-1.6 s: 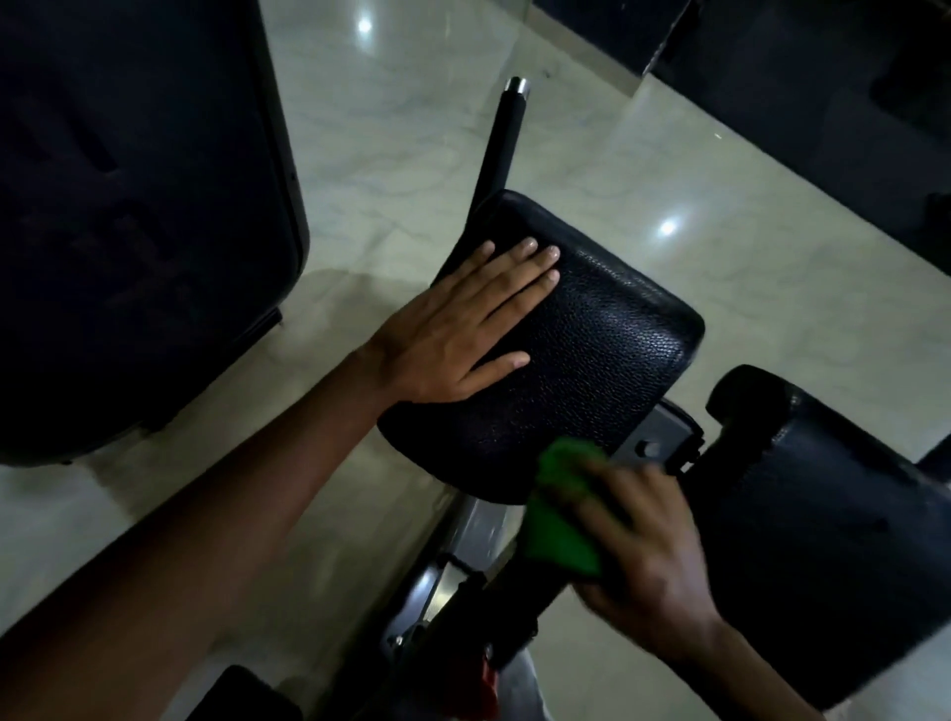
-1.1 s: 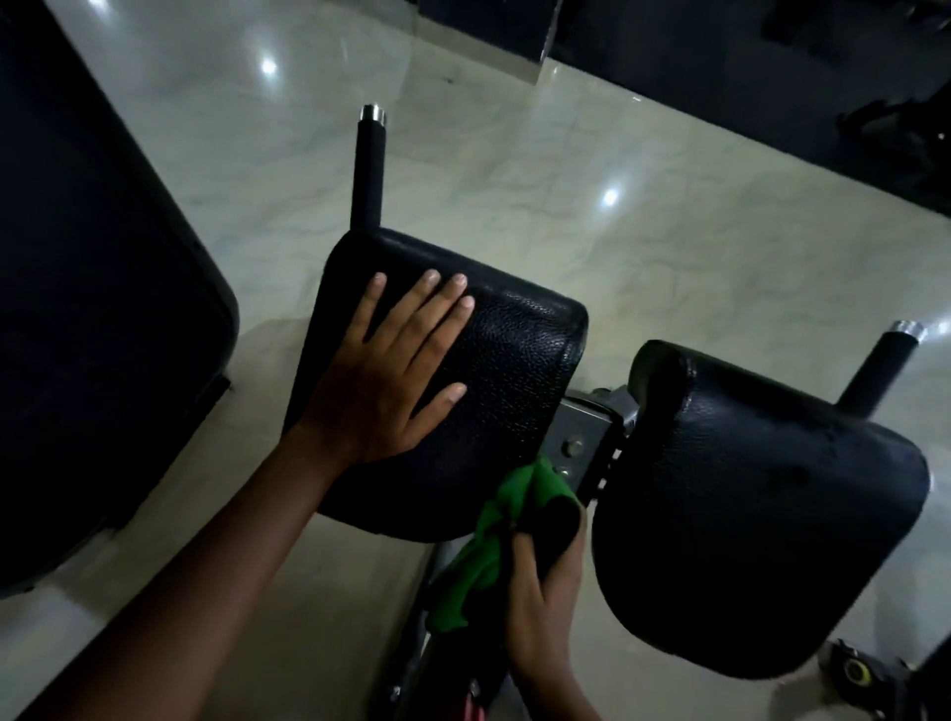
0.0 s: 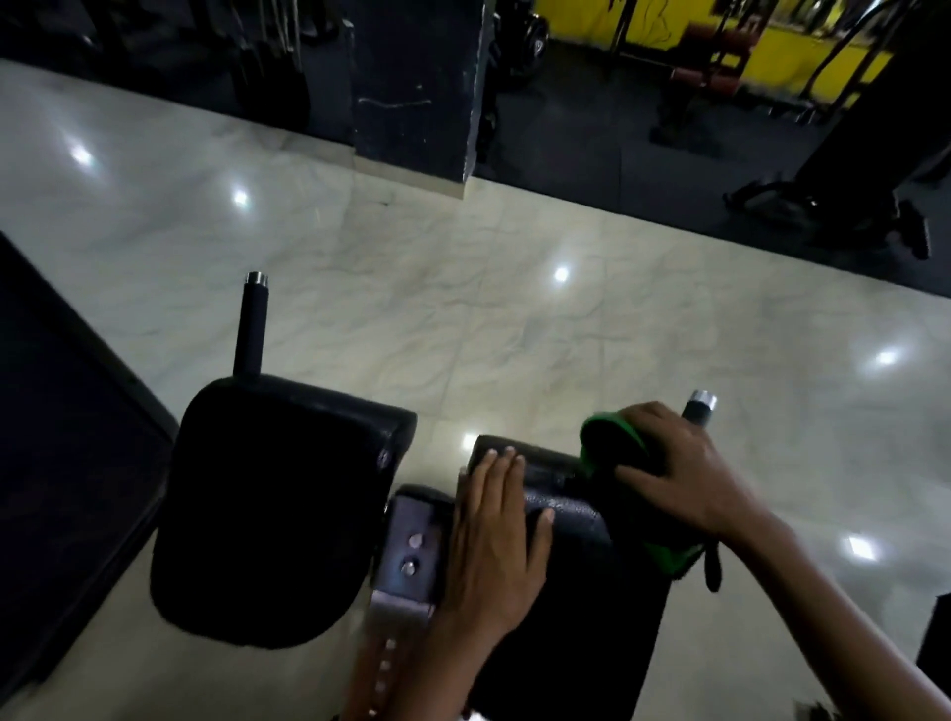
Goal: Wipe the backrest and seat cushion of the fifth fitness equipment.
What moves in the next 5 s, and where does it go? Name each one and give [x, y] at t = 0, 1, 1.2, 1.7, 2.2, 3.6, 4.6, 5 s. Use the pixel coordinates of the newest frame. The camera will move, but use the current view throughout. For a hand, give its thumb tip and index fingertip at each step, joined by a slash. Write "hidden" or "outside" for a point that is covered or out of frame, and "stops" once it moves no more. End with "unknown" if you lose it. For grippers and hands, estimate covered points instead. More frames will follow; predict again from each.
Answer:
green and black cleaning cloth: [636, 491] [664, 481] [591, 455] [505, 439] [501, 444] [571, 447] [678, 518] [671, 541]
left hand: [545, 503]/[518, 458] [558, 483]/[495, 466] [555, 488]/[494, 471] [578, 469]/[507, 477] [574, 469]/[505, 473] [576, 469]/[506, 462] [593, 471]/[564, 456] [581, 470]/[573, 452]
right hand: [611, 469]/[600, 422] [656, 484]/[598, 454] [566, 458]/[515, 429] [479, 448]/[468, 442] [464, 451]/[482, 447] [547, 428]/[530, 433] [671, 481]/[680, 464] [639, 580]/[642, 511]

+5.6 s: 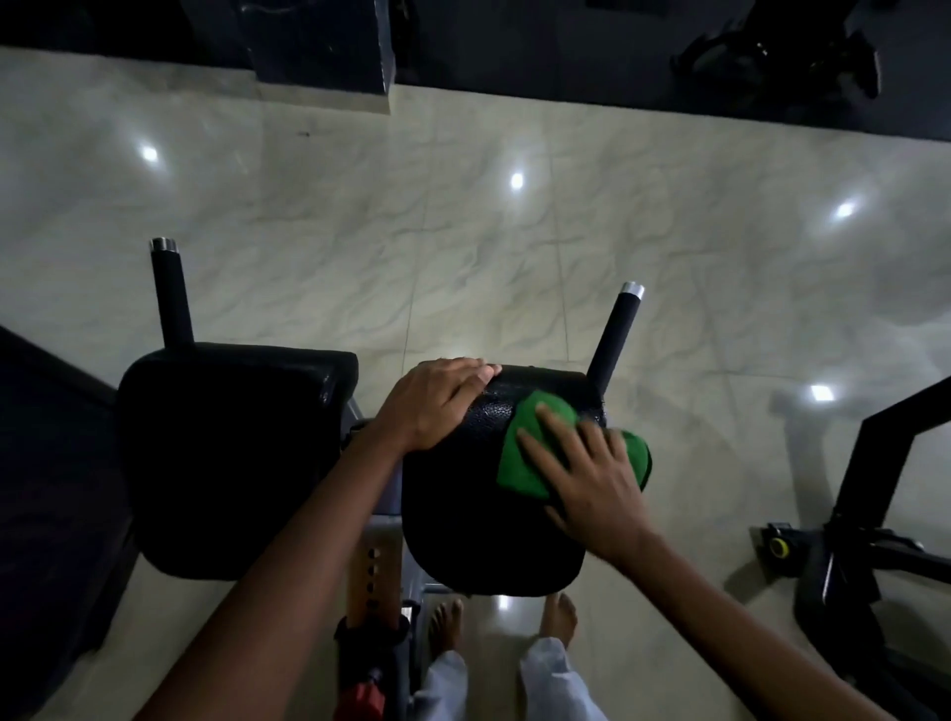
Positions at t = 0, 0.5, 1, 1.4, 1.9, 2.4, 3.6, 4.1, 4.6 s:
green and black cleaning cloth: [562, 450] [540, 415] [508, 417] [489, 471] [464, 453] [451, 397] [445, 483] [431, 409] [425, 427]
left hand: [486, 372]/[498, 365] [446, 362]/[475, 371] [442, 354]/[476, 372] [458, 374]/[479, 373] [339, 381]/[325, 355] [335, 382]/[324, 356] [335, 384]/[324, 356] [333, 383]/[324, 357] [326, 381]/[323, 356]
right hand: [540, 505]/[522, 435] [516, 467]/[500, 401] [489, 470]/[469, 401] [475, 507]/[443, 459] [448, 501]/[418, 444] [433, 445]/[417, 373] [427, 520]/[395, 478] [374, 455]/[388, 421] [356, 465]/[369, 435]

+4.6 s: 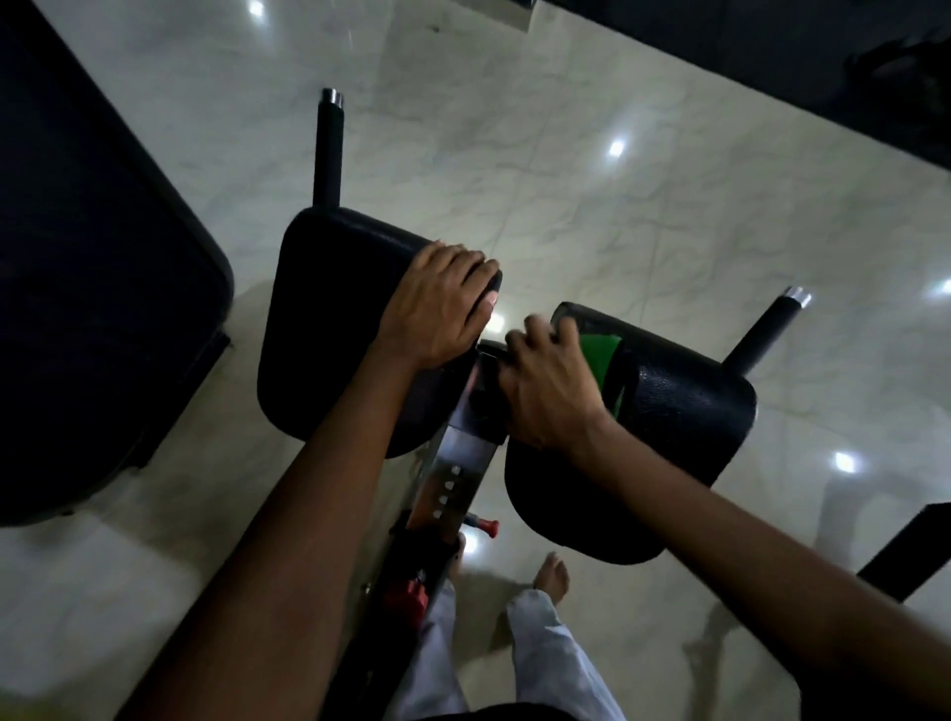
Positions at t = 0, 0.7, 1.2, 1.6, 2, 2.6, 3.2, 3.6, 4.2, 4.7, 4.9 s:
green and black cleaning cloth: [576, 369] [545, 493] [564, 524] [661, 472] [755, 426] [756, 436] [683, 544] [677, 546] [538, 545] [498, 525] [522, 545]
left hand: [488, 290]/[483, 265] [541, 331]/[550, 284] [610, 417]/[642, 362] [619, 407]/[638, 361] [655, 418]/[674, 366] [697, 425]/[714, 372] [690, 442]/[733, 404] [657, 465]/[710, 447] [632, 472]/[688, 469] [612, 465]/[665, 464] [604, 460]/[655, 462]
right hand: [499, 384]/[511, 359] [509, 550]/[512, 535] [539, 581]/[534, 567] [635, 498]/[613, 458] [742, 440]/[782, 380] [760, 438]/[771, 408] [693, 537]/[691, 514] [696, 536]/[708, 517] [560, 563]/[555, 555] [522, 535]/[518, 528] [537, 549]/[537, 544]

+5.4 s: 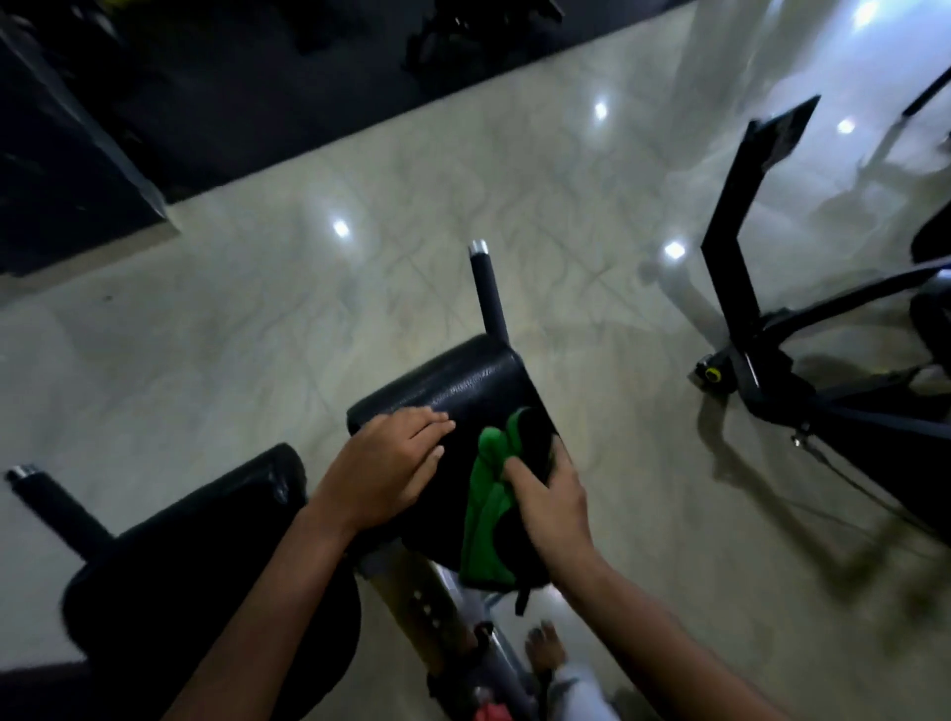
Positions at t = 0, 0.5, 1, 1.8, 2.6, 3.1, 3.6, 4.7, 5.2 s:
green and black cleaning cloth: [502, 502] [475, 348] [408, 464] outside outside outside outside outside outside
left hand: [441, 446]/[450, 423] [407, 386]/[396, 362] [401, 639]/[347, 631] outside outside outside outside outside outside
right hand: [501, 467]/[510, 452] [445, 324]/[452, 307] [373, 477]/[350, 459] outside outside outside outside outside outside

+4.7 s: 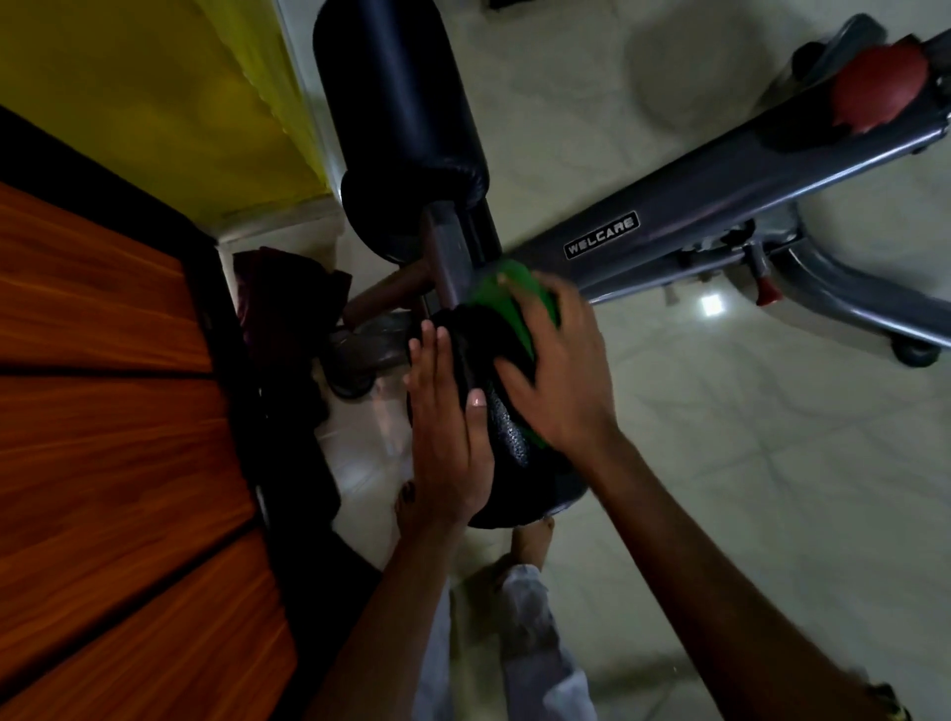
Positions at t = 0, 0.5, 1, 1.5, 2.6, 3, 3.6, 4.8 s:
green and black cleaning cloth: [517, 327] [505, 313] [534, 323] [528, 409] [553, 376] [548, 333] [540, 327] [533, 340]
left hand: [469, 385]/[435, 333] [456, 389]/[424, 340] [477, 367]/[450, 315] [461, 371]/[432, 319] [483, 367]/[457, 317] [534, 365]/[507, 308] [532, 367]/[503, 311] [454, 382]/[427, 335]
right hand: [504, 377]/[517, 296] [487, 315]/[502, 250] [519, 318]/[532, 252] [511, 441]/[523, 360] [542, 354]/[550, 308] [549, 310]/[545, 286] [538, 309]/[546, 279] [523, 327]/[533, 275]

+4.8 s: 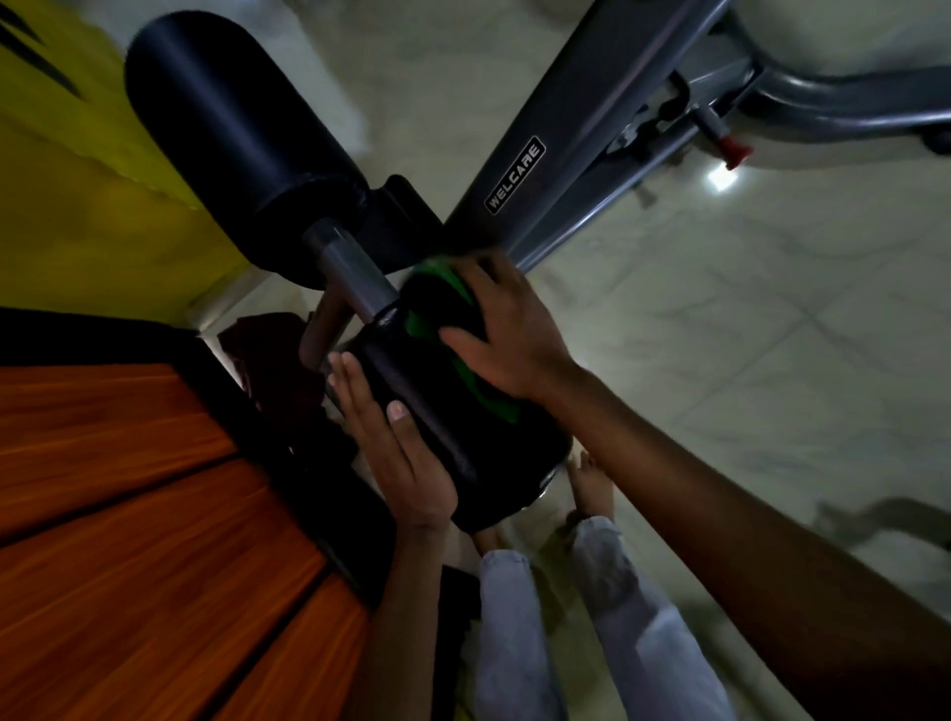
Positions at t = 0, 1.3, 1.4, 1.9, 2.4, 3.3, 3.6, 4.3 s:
green and black cleaning cloth: [453, 327] [444, 294] [470, 288] [518, 406] [364, 245] [205, 61] outside [187, 44]
left hand: [391, 402]/[350, 364] [395, 421]/[351, 389] [370, 424]/[327, 396] [412, 383]/[369, 343] [248, 227]/[215, 200] [147, 111]/[126, 81] [124, 135]/[108, 117] [165, 139]/[148, 122]
right hand: [430, 321]/[432, 259] [432, 277]/[430, 221] [447, 274]/[448, 217] [508, 419]/[498, 345] [329, 218]/[337, 161] [184, 86]/[194, 19] outside [182, 91]/[168, 4]

